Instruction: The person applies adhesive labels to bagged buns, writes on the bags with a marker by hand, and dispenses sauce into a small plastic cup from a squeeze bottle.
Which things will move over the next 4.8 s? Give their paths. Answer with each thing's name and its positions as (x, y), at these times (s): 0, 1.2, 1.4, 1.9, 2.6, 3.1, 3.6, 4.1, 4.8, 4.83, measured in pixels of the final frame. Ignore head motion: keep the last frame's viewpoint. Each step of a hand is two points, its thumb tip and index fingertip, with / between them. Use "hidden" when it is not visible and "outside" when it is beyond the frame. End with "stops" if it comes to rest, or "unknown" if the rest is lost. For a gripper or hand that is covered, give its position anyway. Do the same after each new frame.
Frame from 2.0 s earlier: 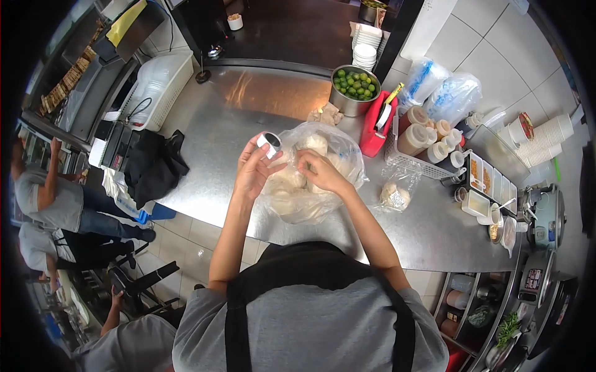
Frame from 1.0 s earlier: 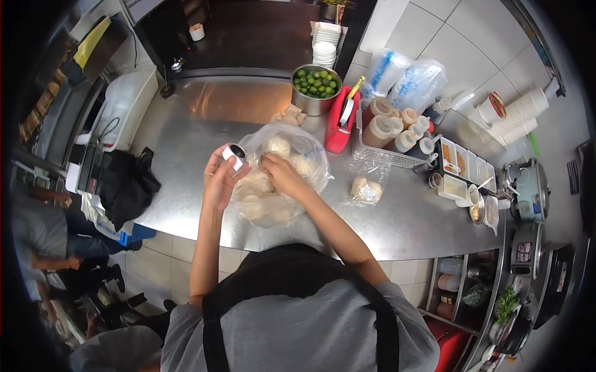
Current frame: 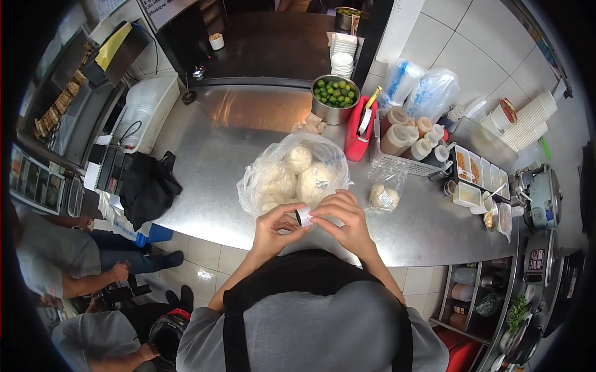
small roll of white labels: (304, 217) (304, 206) (304, 202) (301, 199) (319, 188) (314, 185) (314, 183) (260, 156) (242, 163) (235, 161)
left hand: (304, 231)/(302, 206) (308, 219)/(299, 198) (308, 214)/(299, 192) (303, 210)/(295, 190) (318, 196)/(321, 179) (312, 192)/(312, 178) (311, 191)/(312, 175) (262, 164)/(254, 148) (242, 168)/(239, 156) (237, 166)/(234, 154)
right hand: (315, 221)/(316, 216) (313, 212)/(316, 204) (315, 206)/(318, 198) (314, 203)/(320, 199) (334, 165)/(336, 161) (307, 150)/(309, 150) (307, 151)/(308, 144) (304, 163)/(301, 146) (333, 176)/(330, 166) (333, 176)/(330, 166)

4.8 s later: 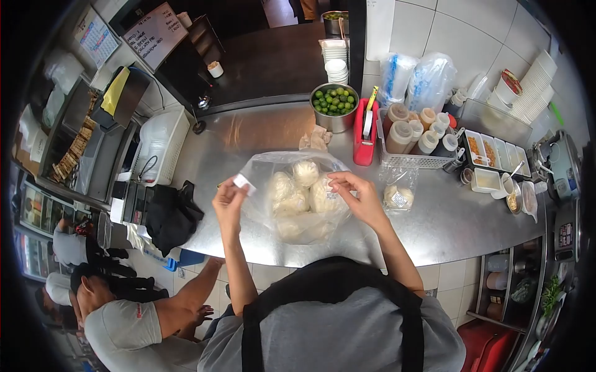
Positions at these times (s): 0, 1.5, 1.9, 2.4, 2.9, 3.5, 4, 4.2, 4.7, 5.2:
small roll of white labels: (243, 184) (402, 202) (399, 217) (397, 216) (398, 215) (397, 218) (387, 220) (385, 221) (380, 219) (329, 214)
left hand: (246, 188)/(241, 178) (403, 210)/(394, 192) (404, 229)/(392, 209) (401, 225)/(389, 208) (400, 224)/(391, 205) (399, 223)/(392, 208) (390, 225)/(381, 209) (388, 225)/(378, 211) (384, 223)/(377, 211) (341, 219)/(297, 200)
right hand: (335, 186)/(331, 176) (416, 205)/(414, 195) (414, 217)/(412, 211) (412, 214)/(412, 208) (410, 213)/(409, 207) (410, 213)/(409, 208) (399, 216)/(400, 211) (396, 217)/(398, 213) (393, 216)/(394, 209) (365, 181)/(364, 176)

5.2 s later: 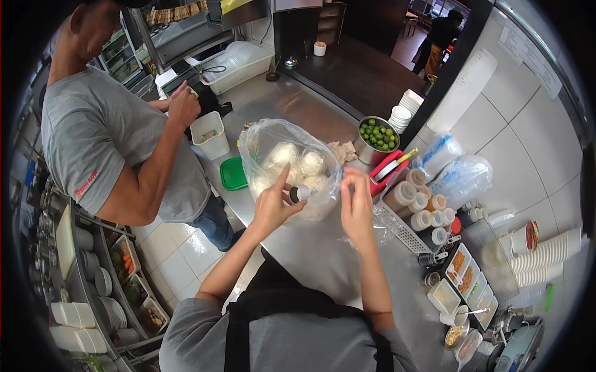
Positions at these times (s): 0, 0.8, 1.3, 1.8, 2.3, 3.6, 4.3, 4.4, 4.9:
small roll of white labels: (298, 193) (293, 191) (291, 192) (295, 195) (292, 192) (314, 240) (305, 235) stops
left hand: (303, 205)/(286, 164) (295, 200)/(279, 160) (295, 201)/(282, 159) (297, 204)/(291, 163) (295, 202)/(289, 162) (313, 250)/(314, 230) (307, 245)/(301, 227) (305, 244)/(300, 227) (310, 244)/(303, 229)
right hand: (341, 185)/(343, 181) (280, 143)/(283, 143) (287, 144)/(287, 145) (290, 150)/(287, 147) (288, 145)/(287, 139) (324, 246)/(325, 240) (316, 238)/(319, 234) stops

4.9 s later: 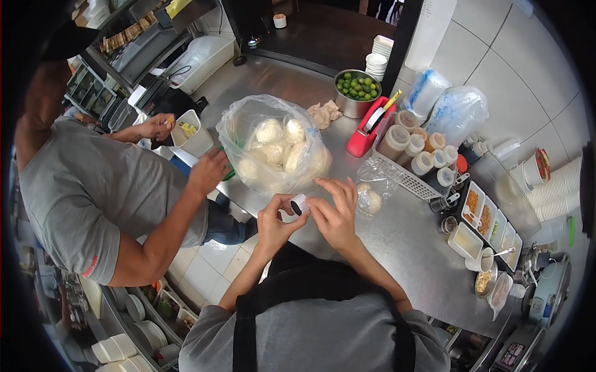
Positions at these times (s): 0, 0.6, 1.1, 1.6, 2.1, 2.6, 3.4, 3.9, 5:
small roll of white labels: (299, 205) (288, 197) (277, 227) (280, 217) (276, 222) (279, 226) (274, 201) (291, 202) (288, 201)
large clear plastic bag of buns: (274, 145) (274, 145) (279, 152) stops
left hand: (306, 212)/(295, 198) (294, 207)/(281, 193) (275, 237)/(278, 220) (276, 226)/(279, 212) (274, 230)/(278, 217) (276, 235)/(279, 220) (278, 210)/(275, 199) (290, 205)/(294, 199) (294, 214)/(289, 192)
right hand: (311, 206)/(312, 202) (313, 205)/(316, 201) (300, 181)/(296, 179) (285, 181)/(287, 179) (282, 179)/(283, 177) (275, 188)/(278, 183) (285, 211)/(278, 193) (296, 210)/(292, 193) (298, 203)/(293, 193)

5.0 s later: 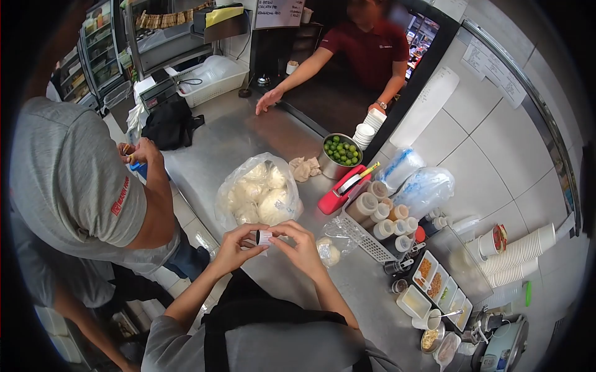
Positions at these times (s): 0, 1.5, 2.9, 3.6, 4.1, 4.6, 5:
small roll of white labels: (264, 237) (269, 244) (260, 241) (225, 212) (226, 225) (226, 230) (225, 225)
left hand: (265, 249)/(266, 229) (269, 254)/(272, 235) (264, 249)/(263, 232) (225, 223)/(225, 206) (224, 236)/(225, 223) (225, 240)/(226, 227) (226, 233)/(224, 220)
right hand: (273, 240)/(270, 230) (282, 244)/(284, 240) (273, 243)/(272, 235) (267, 205)/(268, 203) (231, 186)/(232, 187) (225, 196)/(227, 180) (237, 199)/(237, 193)

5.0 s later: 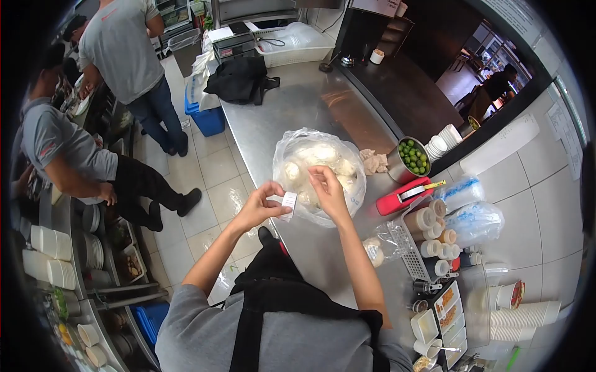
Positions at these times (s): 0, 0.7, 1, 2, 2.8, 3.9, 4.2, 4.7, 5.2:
small roll of white labels: (288, 200) (295, 211) (280, 201) (154, 131) (207, 50) (234, 43) hidden hidden hidden
small gray plastic organizer drawer: hidden hidden hidden (218, 42) (235, 45) (234, 45) (228, 42) (228, 42) hidden
left hand: (288, 210)/(289, 195) (289, 224)/(289, 213) (278, 218)/(277, 211) (153, 136)/(151, 134) (203, 53)/(203, 51) (199, 50)/(203, 45) (158, 78)/(161, 76) (165, 51)/(168, 49) (167, 42)/(169, 43)
right hand: (310, 177)/(310, 171) (297, 200)/(305, 212) (284, 190)/(291, 203) (216, 71)/(219, 62) (245, 59)/(242, 53) (232, 50)/(234, 50) (217, 38)/(218, 39) (160, 40)/(159, 33) (161, 38)/(164, 28)

